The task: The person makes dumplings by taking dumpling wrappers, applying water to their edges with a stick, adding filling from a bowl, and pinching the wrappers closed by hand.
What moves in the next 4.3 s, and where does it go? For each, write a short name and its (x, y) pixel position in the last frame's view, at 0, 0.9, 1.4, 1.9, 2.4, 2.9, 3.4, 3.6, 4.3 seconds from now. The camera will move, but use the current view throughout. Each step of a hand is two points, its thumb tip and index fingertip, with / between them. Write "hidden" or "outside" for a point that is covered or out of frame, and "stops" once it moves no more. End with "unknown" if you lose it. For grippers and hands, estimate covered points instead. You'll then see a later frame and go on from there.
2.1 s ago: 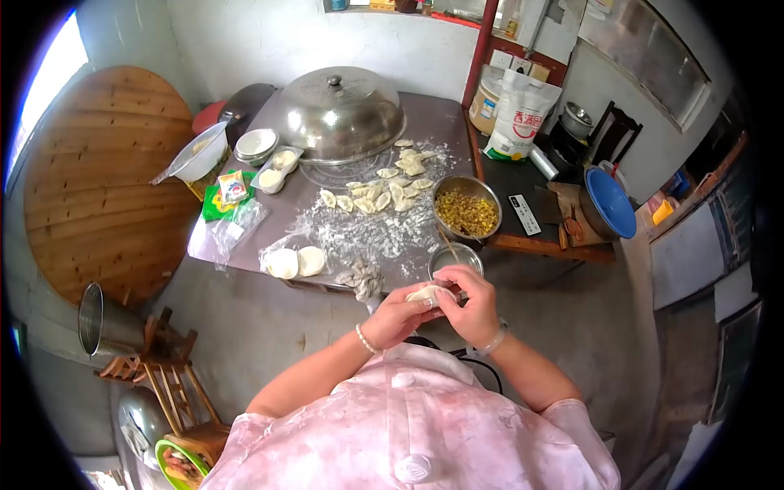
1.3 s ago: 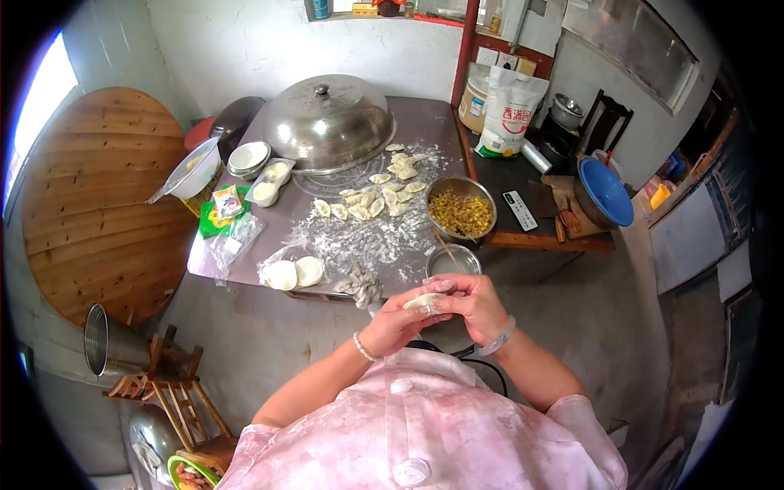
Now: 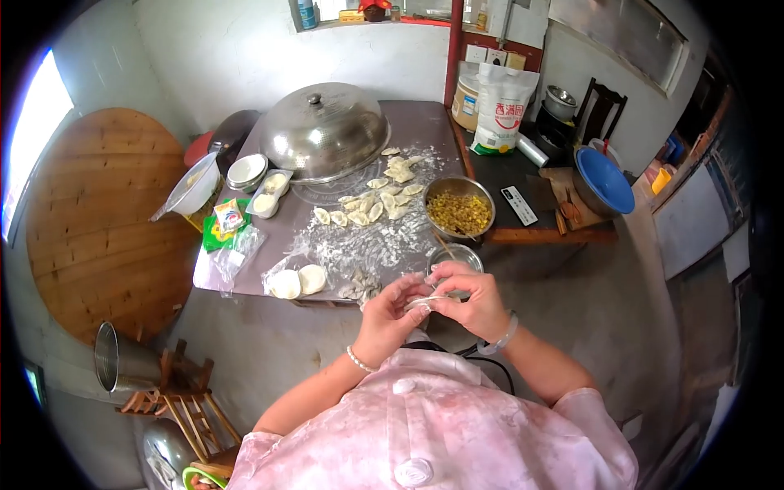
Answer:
left hand: (425, 306)/(424, 285) (424, 306)/(425, 296) (430, 312)/(428, 299) (430, 311)/(430, 298) (424, 307)/(423, 299) (427, 311)/(426, 302) (425, 318)/(426, 298) (429, 314)/(425, 289) (427, 313)/(425, 305)
right hand: (434, 303)/(437, 297) (442, 302)/(442, 295) (441, 311)/(441, 305) (452, 303)/(451, 302) (442, 301)/(444, 297) (439, 308)/(441, 304) stops

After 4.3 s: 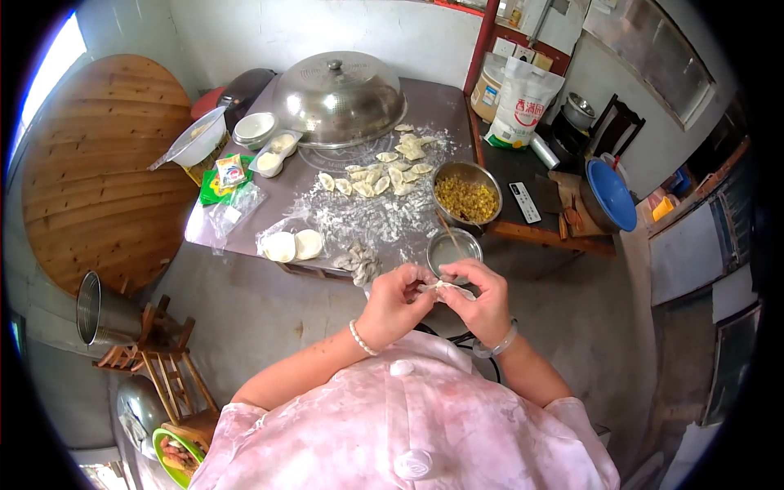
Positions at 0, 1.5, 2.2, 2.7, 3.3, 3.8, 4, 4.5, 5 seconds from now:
folded white dumpling: (443, 288) (434, 282) (432, 288) (426, 266) (410, 273) (367, 260) (360, 233) (335, 206) (317, 185)
left hand: (432, 292)/(431, 284) (426, 287)/(425, 282) (416, 279)/(416, 274) (434, 292)/(436, 295) (408, 277)/(413, 266) (368, 258)/(368, 256) (360, 232)/(359, 231) (332, 203)/(331, 206) (314, 191)/(313, 190)
right hand: (444, 290)/(449, 284) (433, 285)/(435, 281) (428, 284)/(424, 274) (427, 259)/(423, 251) (413, 268)/(410, 262) (443, 271)/(439, 269) (449, 270)/(444, 268) (455, 268)/(450, 267) (458, 270)/(454, 269)

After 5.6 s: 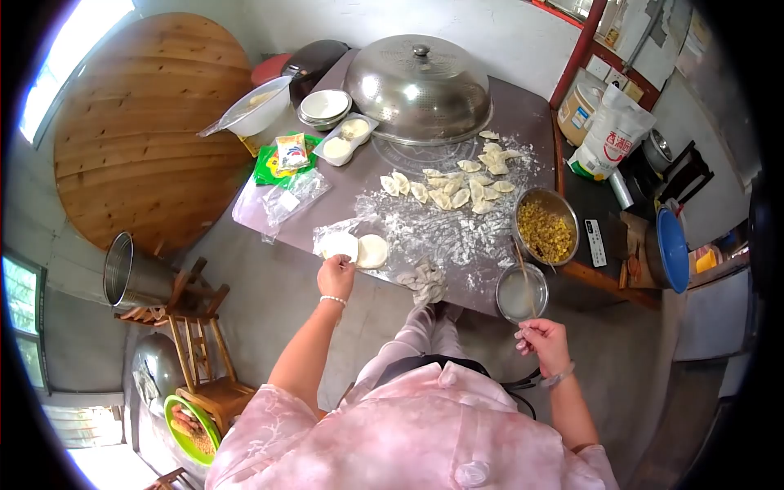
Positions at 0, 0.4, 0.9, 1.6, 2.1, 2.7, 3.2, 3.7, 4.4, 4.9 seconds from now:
round dumpling wrapper: (339, 246) (339, 246) (340, 244) (338, 243) (343, 244) (351, 237) (479, 319) (496, 311) (419, 310) (444, 314)
left hand: (350, 264)/(348, 260) (350, 262)/(343, 252) (349, 257)/(343, 253) (351, 258)/(349, 252) (347, 248)/(344, 248) (347, 230)/(349, 225) (481, 296)/(484, 300) (449, 293)/(460, 298) (409, 280)/(438, 287) (438, 283)/(469, 292)

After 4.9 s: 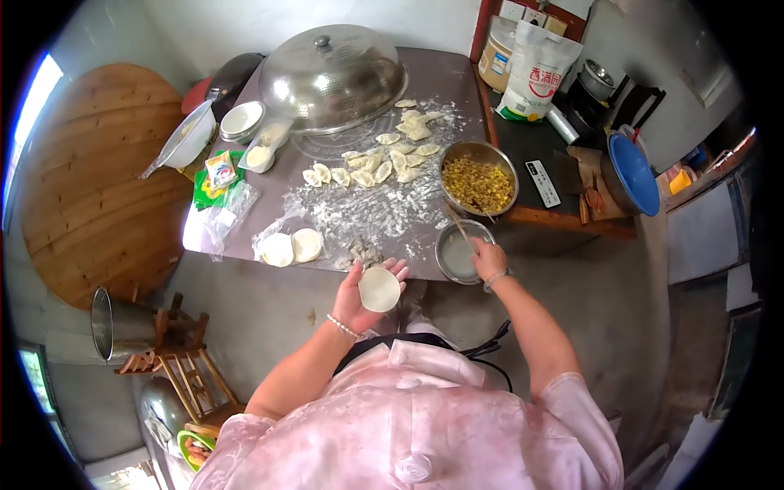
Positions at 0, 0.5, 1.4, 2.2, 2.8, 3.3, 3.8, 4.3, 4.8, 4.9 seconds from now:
round dumpling wrapper: (379, 289) (395, 295) (428, 281) (428, 285) (405, 275) (405, 271) (409, 266) (418, 271) (423, 277) (419, 277)
wooden stick: (466, 236) (483, 259) (468, 287) (459, 293) (494, 278) (489, 264) (458, 296) (446, 301) (448, 303) (456, 293)
left hand: (357, 260)/(393, 262) (370, 267)/(404, 271) (393, 248)/(445, 246) (396, 248)/(448, 253) (363, 247)/(419, 244) (363, 243)/(418, 238) (365, 237)/(425, 232) (376, 237)/(434, 236) (379, 241)/(441, 241) (377, 243)/(438, 242)
right hand: (472, 256)/(470, 239) (500, 279)/(491, 271) (500, 318)/(494, 305) (495, 325)/(490, 311) (519, 295)/(511, 288) (517, 285)/(509, 275) (497, 316)/(489, 304) (494, 318)/(486, 307) (495, 319)/(486, 310) (500, 313)/(493, 303)

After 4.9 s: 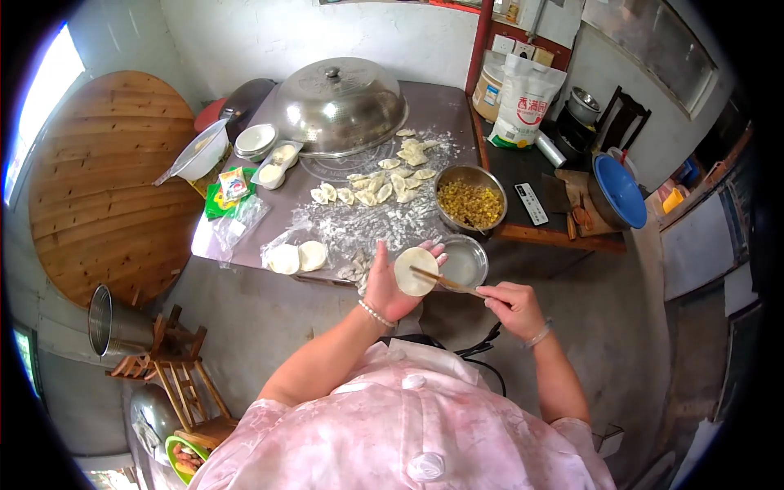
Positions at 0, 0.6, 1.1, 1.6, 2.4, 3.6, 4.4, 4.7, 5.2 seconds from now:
round dumpling wrapper: (415, 271) (403, 275) (419, 274) (415, 269) (410, 269) (393, 281) stops
wooden stick: (448, 283) (475, 273) (441, 282) (436, 293) (465, 272) (457, 249) stops
left hand: (380, 240)/(432, 241) (367, 245)/(416, 245) (384, 241)/(434, 244) (377, 238)/(429, 238) (372, 240)/(424, 239) (358, 253)/(405, 254) stops
right hand: (489, 302)/(481, 292) (496, 285)/(490, 280) (480, 302)/(472, 290) (478, 309)/(469, 298) (494, 292)/(488, 281) (475, 232)/(484, 226) (483, 225)/(482, 227) (482, 223)/(477, 224) (495, 224)/(491, 224)

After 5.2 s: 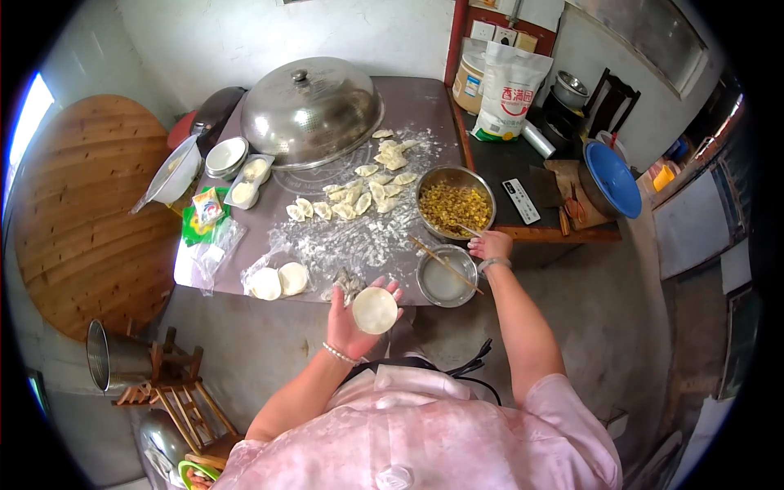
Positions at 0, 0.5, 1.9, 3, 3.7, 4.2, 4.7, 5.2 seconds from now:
round dumpling wrapper: (375, 310) (377, 275) (378, 272) (383, 313) (394, 328) (397, 323) (399, 322) (407, 330)
left hand: (334, 284)/(384, 279) (338, 257)/(380, 245) (345, 251)/(384, 242) (344, 284)/(395, 278) (364, 294)/(413, 292) (382, 303)/(414, 293) (397, 332)/(418, 298) (405, 343)/(427, 303)
right hand: (483, 232)/(479, 232) (487, 223)/(482, 222) (492, 242)/(487, 236) (420, 347)/(412, 343) (414, 347)/(414, 343) (421, 328)/(423, 325) (422, 318)/(426, 315) (428, 321)/(430, 320)

